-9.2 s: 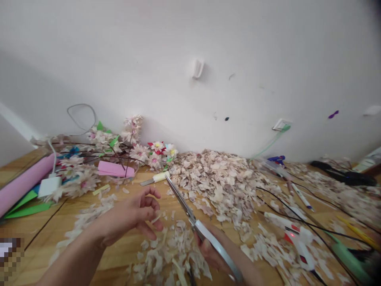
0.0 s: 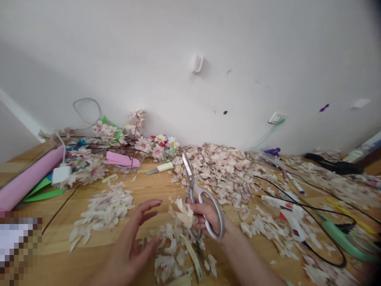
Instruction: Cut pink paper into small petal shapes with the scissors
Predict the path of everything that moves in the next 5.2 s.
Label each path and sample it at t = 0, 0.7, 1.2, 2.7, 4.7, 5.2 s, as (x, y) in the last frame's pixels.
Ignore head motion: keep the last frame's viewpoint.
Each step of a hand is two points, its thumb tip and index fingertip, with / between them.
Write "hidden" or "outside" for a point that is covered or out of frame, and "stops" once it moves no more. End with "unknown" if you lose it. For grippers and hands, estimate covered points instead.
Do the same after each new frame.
silver scissors: (198, 195) (199, 204) (194, 207) (182, 206) hidden hidden
large pale pink papery piece: (185, 213) (163, 219) (165, 215) (138, 169) (144, 169) (152, 181)
left hand: (155, 229)/(157, 206) (158, 215)/(146, 210) (162, 217)/(154, 206) (139, 174)/(138, 171) (149, 169)/(137, 163) (157, 181)/(151, 167)
right hand: (185, 205)/(192, 205) (178, 212)/(178, 215) (174, 222)/(182, 219) (179, 226)/(186, 211) unknown

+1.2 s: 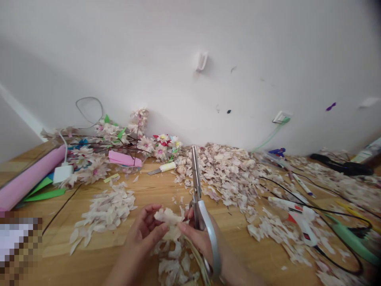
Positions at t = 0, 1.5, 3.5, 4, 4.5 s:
silver scissors: (200, 208) (186, 207) hidden hidden (198, 204)
large pale pink papery piece: (169, 217) (141, 168) (147, 168) (157, 180) (154, 177)
left hand: (166, 218)/(158, 207) (143, 174)/(142, 169) (153, 168)/(140, 161) (162, 181)/(155, 166) (162, 178)/(153, 162)
right hand: (179, 224)/(187, 220) (184, 228)/(191, 213) unknown

